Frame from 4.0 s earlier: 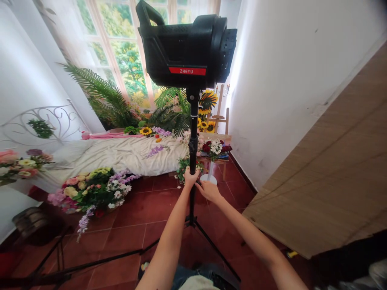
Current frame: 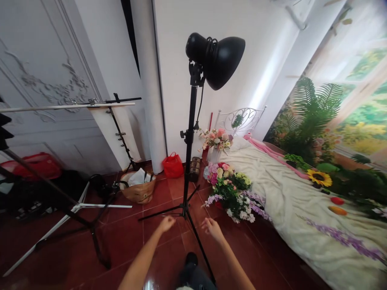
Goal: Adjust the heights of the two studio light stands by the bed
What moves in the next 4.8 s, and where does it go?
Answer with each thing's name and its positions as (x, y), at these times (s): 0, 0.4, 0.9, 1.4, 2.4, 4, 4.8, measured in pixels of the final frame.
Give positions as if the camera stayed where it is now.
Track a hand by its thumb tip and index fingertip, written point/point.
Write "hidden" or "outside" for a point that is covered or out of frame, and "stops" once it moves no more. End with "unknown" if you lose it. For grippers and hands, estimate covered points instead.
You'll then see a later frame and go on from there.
black dome lamp on tripod stand: (190, 133) (191, 127) (193, 122) (193, 119) (193, 120) (192, 121) (192, 124)
left hand: (182, 212)/(177, 216) (198, 143)/(196, 143) (196, 141)/(194, 144) (194, 141)/(193, 142) (194, 141)/(193, 142) (195, 141)/(194, 142) (195, 143)/(194, 146)
right hand: (204, 218)/(204, 225) (201, 178)/(200, 185) (195, 166)/(193, 175) unknown

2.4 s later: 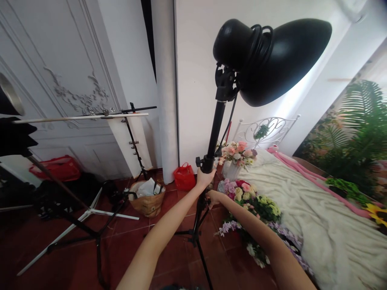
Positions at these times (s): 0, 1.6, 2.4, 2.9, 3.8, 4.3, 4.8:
black dome lamp on tripod stand: (214, 141) (213, 143) (212, 146) (206, 175) stops
left hand: (215, 170)/(212, 172) (215, 170)/(214, 172) (216, 172)/(214, 177) (209, 194)/(207, 195) stops

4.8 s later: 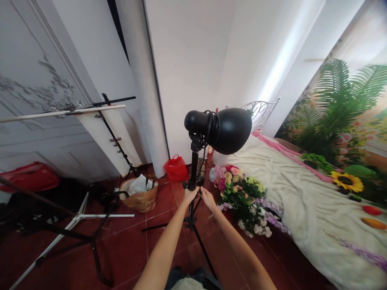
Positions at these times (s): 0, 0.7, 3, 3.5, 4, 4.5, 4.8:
black dome lamp on tripod stand: (195, 168) (195, 167) (197, 181) (197, 181) hidden hidden hidden

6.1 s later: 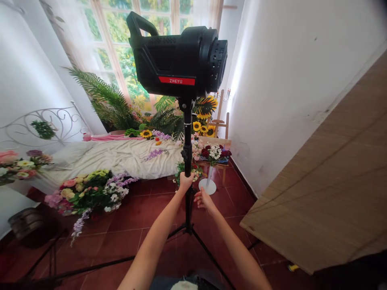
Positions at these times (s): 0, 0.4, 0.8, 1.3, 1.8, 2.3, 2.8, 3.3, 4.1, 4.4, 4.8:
black ZHEYU studio light on tripod stand: (187, 137) (187, 137) (187, 139) (188, 149) (188, 156) (188, 161) stops
left hand: (194, 173)/(190, 178) (194, 173)/(191, 178) (194, 174)/(192, 177) (192, 181)/(191, 182) (193, 186)/(191, 182) (192, 186)/(191, 182) (193, 185)/(191, 183) (193, 184)/(191, 185) stops
right hand: (200, 188)/(197, 196) (193, 192)/(197, 190) (182, 163)/(191, 151) (182, 168)/(185, 161) (183, 175)/(185, 170) (184, 178)/(185, 172) (189, 186)/(192, 180) (197, 189)/(193, 196) (195, 190)/(194, 195) unknown

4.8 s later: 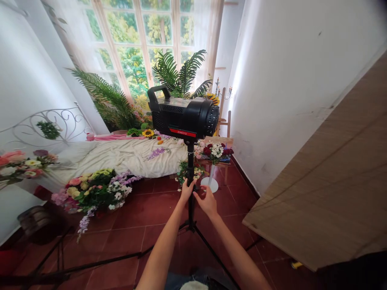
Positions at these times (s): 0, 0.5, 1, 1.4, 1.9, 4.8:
right hand: (198, 191)/(201, 188) (198, 185)/(196, 192) (196, 191)/(199, 187) (195, 190)/(198, 189) (195, 188)/(198, 193) outside

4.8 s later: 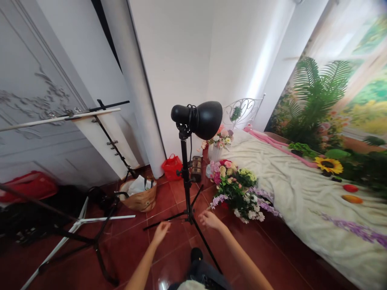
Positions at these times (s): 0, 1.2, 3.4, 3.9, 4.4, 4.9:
black dome lamp on tripod stand: (185, 161) (187, 157) (186, 156) (187, 157) (186, 156) (186, 125)
right hand: (200, 215)/(200, 217) (189, 177)/(189, 173) (196, 205)/(194, 194) (178, 176)/(187, 163) (181, 171)/(181, 170) (177, 150)/(178, 149)

